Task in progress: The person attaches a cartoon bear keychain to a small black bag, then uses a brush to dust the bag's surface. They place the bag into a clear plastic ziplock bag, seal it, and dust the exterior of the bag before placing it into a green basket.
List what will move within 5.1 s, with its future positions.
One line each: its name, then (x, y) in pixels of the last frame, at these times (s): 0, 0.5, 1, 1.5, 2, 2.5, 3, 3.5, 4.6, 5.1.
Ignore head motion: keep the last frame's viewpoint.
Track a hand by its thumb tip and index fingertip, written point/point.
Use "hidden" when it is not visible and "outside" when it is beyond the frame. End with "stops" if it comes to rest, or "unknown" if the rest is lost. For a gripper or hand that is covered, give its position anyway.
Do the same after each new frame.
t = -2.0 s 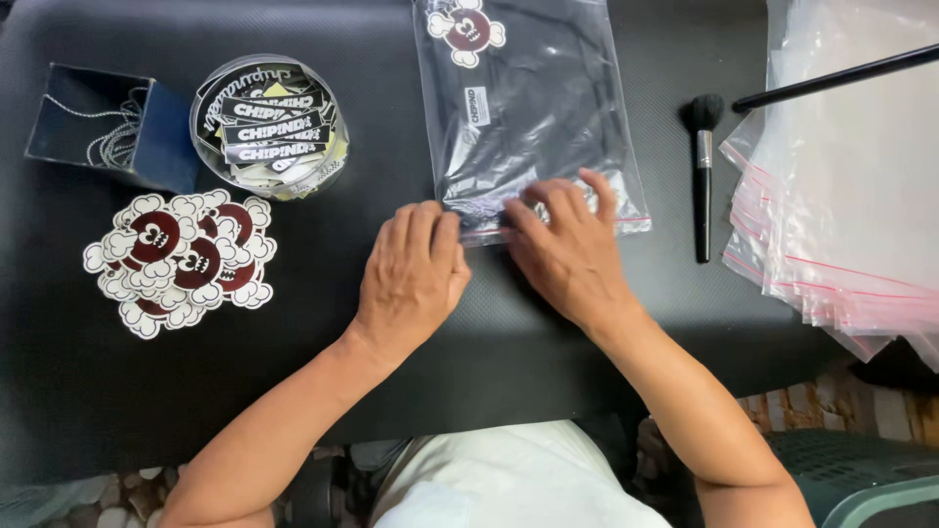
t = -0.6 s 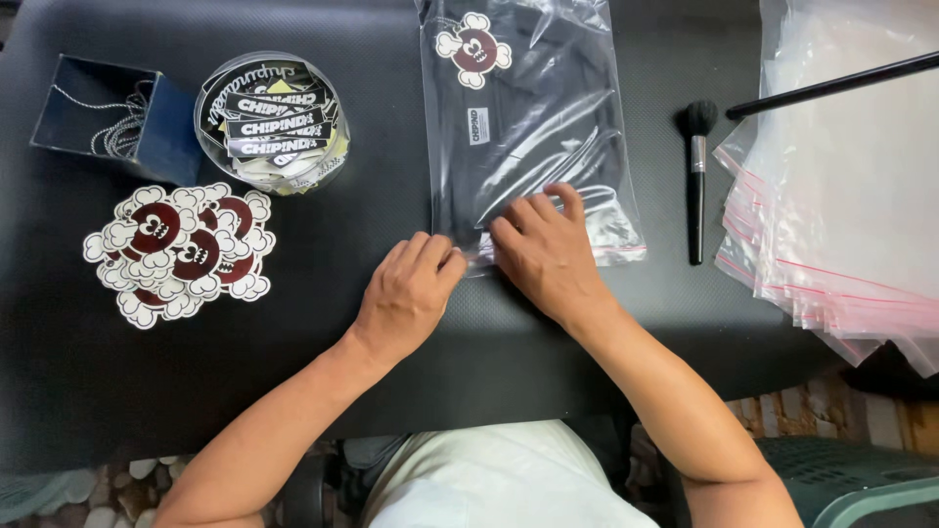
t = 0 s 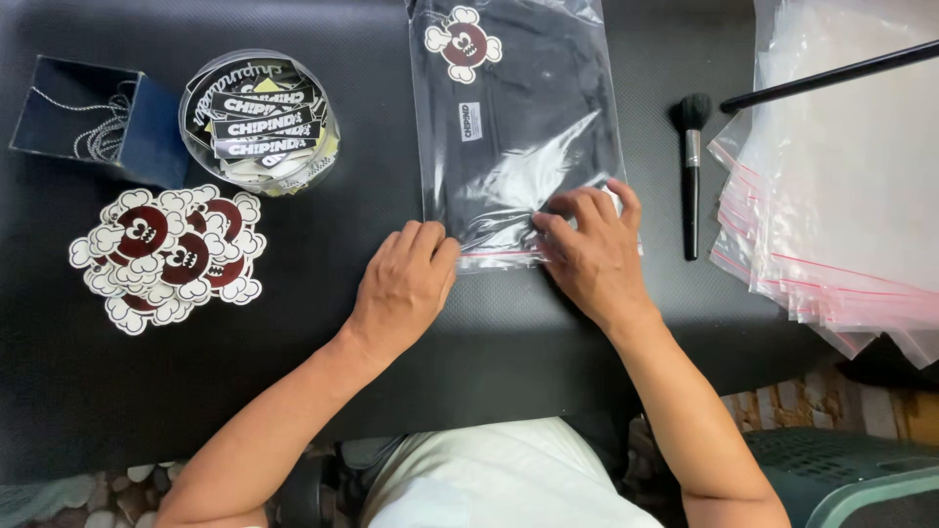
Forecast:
clear ziplock bag containing black bag with cartoon tag: (522, 125) (518, 133) (510, 147) (511, 142) (498, 138) (502, 138) (512, 145) (524, 142) (521, 166) (527, 202)
black rectangular CHIPINDX sticker: (264, 128) (264, 128) (264, 128) (264, 128) (264, 128) (240, 92) (527, 305) (522, 193) (522, 195) (538, 214)
left hand: (443, 251)/(443, 261) (444, 272)/(451, 273) (452, 289)/(454, 290) (448, 267)/(456, 263) (443, 267)/(445, 269) (450, 273)/(448, 268) (499, 230)/(483, 243) (506, 221)/(501, 230) (461, 325)/(451, 322) (511, 110)/(478, 82)
right hand: (536, 236)/(538, 219) (605, 266)/(645, 223) (638, 252)/(643, 228) (465, 177)/(468, 171) (301, 126)/(311, 114) (286, 103)/(280, 88) (553, 327)/(541, 322) (516, 230)/(523, 211) (652, 262)/(655, 244) (671, 270)/(676, 258)

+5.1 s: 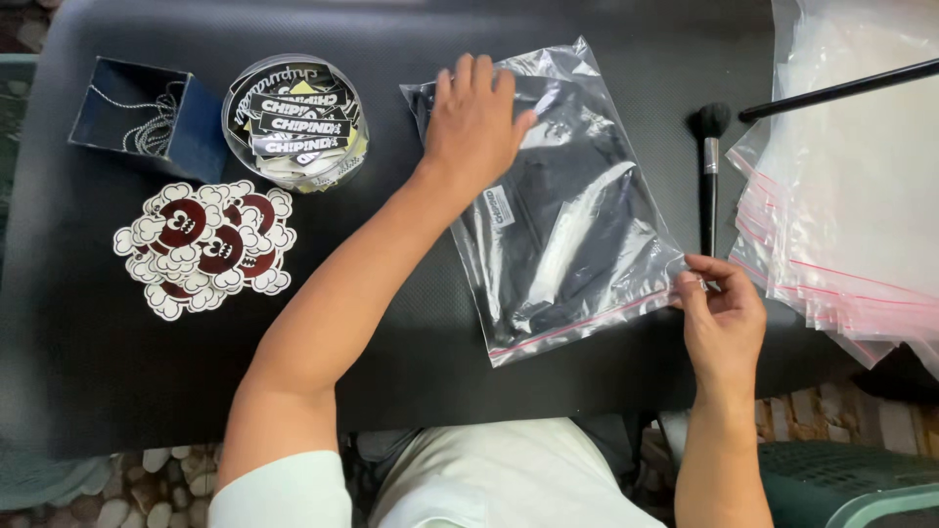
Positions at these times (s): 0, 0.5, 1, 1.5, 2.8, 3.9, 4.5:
clear ziplock bag containing black bag with cartoon tag: (546, 202) (562, 247) (528, 259) (496, 269) (542, 268) (537, 275) (536, 275)
black rectangular CHIPINDX sticker: (557, 213) (574, 232) (558, 203) (519, 199) (542, 198) (545, 209) (538, 211)
left hand: (532, 114)/(501, 86) (453, 208)/(423, 152) (476, 296)/(441, 295) (424, 200)/(402, 192) (451, 115)/(445, 99) (600, 115)/(613, 120) (602, 121)/(595, 126)
right hand: (687, 272)/(693, 261) (718, 196)/(717, 179) (499, 87)/(485, 66) (592, 88)/(613, 71) (626, 112)/(634, 93) (634, 122)/(634, 101) (635, 125)/(639, 104)

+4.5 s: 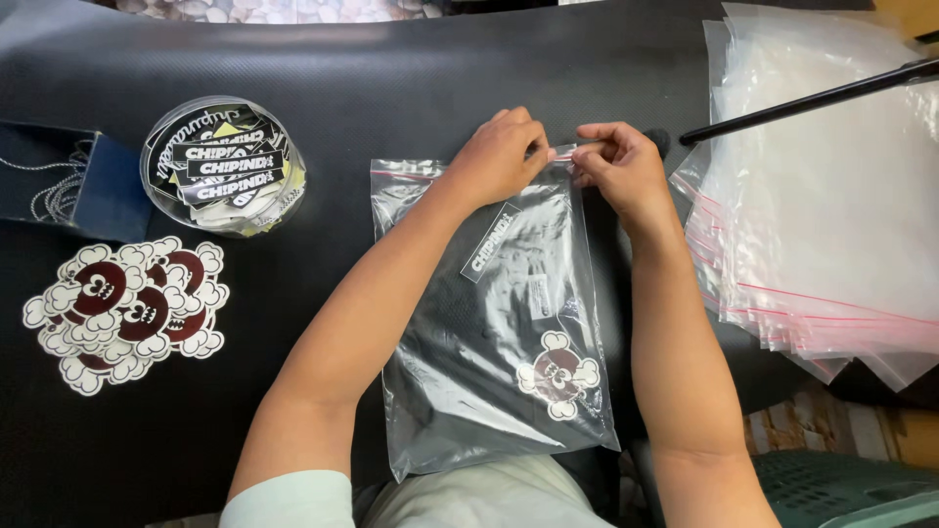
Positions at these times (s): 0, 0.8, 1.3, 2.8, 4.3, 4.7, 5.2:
left hand: (544, 154)/(537, 159) (545, 151)/(537, 158) (539, 155)/(533, 164) (542, 152)/(534, 163) (530, 155)/(528, 163) (532, 155)/(530, 164) (513, 155)/(513, 163)
right hand: (579, 155)/(581, 133) (571, 156)/(570, 159) (573, 156)/(571, 158) (557, 152)/(555, 155) (561, 156)/(557, 152) (549, 158)/(549, 158) (553, 157)/(554, 158)

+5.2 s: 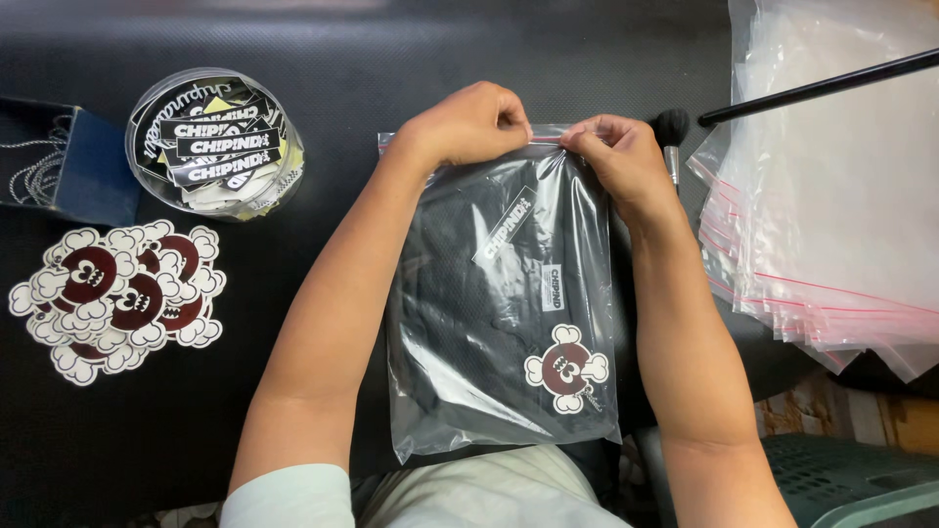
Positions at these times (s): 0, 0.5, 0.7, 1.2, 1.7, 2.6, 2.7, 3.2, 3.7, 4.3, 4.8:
left hand: (524, 136)/(524, 145) (526, 135)/(526, 140) (527, 138)/(531, 141) (537, 138)/(519, 147) (401, 126)/(413, 126) (401, 125)/(411, 108) (394, 114)/(407, 104) (401, 124)/(406, 109) (399, 124)/(404, 106) (406, 127)/(412, 134) (406, 127)/(409, 136)
right hand: (566, 138)/(567, 139) (569, 139)/(568, 140) (579, 128)/(576, 103) (561, 138)/(560, 111) (570, 137)/(570, 109) (572, 136)/(573, 115) stops

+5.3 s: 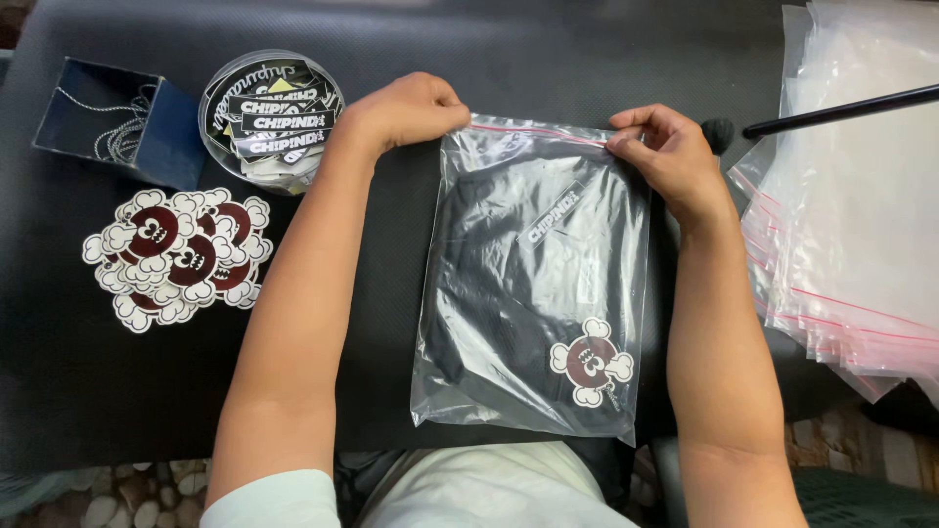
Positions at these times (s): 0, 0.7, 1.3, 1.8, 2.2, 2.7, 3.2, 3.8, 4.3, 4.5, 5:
left hand: (458, 120)/(445, 133) (455, 121)/(460, 131) (475, 108)/(486, 121) (476, 118)/(475, 126) (475, 124)/(474, 129) (478, 128)/(477, 131) (486, 128)/(483, 130) (485, 125)/(479, 130) (478, 128)/(477, 132) (474, 127)/(473, 132) (520, 127)/(511, 135)
right hand: (613, 139)/(614, 125) (611, 138)/(613, 124) (611, 140)/(612, 125) (613, 138)/(614, 126) (613, 140)/(614, 126) (612, 139)/(613, 126) (611, 140)/(613, 125) (544, 113)/(537, 87) (551, 131)/(540, 103) stops

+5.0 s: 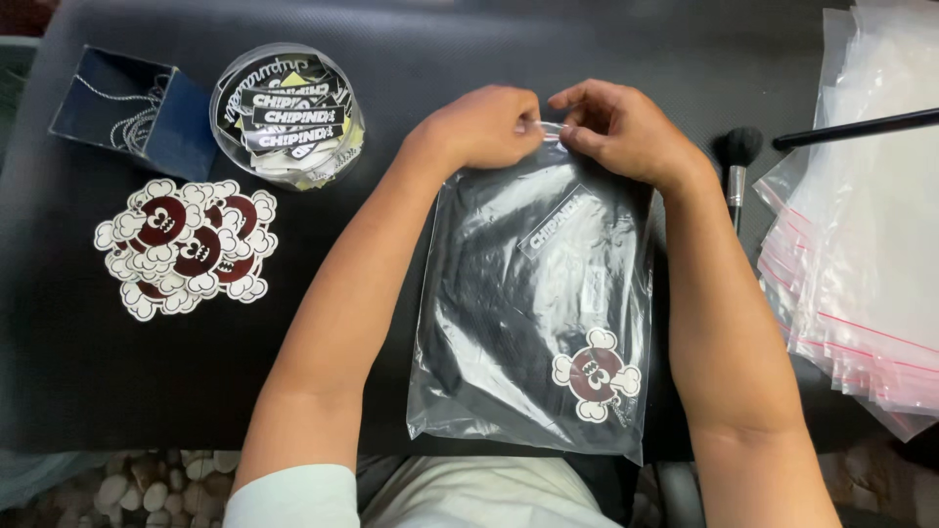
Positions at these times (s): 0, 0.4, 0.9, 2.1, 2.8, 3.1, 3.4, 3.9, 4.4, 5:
left hand: (533, 129)/(524, 137) (527, 135)/(524, 139) (529, 136)/(524, 141) (514, 134)/(521, 143) (495, 128)/(500, 138) (498, 132)/(497, 135) (488, 119)/(494, 131) (459, 119)/(478, 117) (463, 107)/(483, 105) (487, 110)/(488, 122)

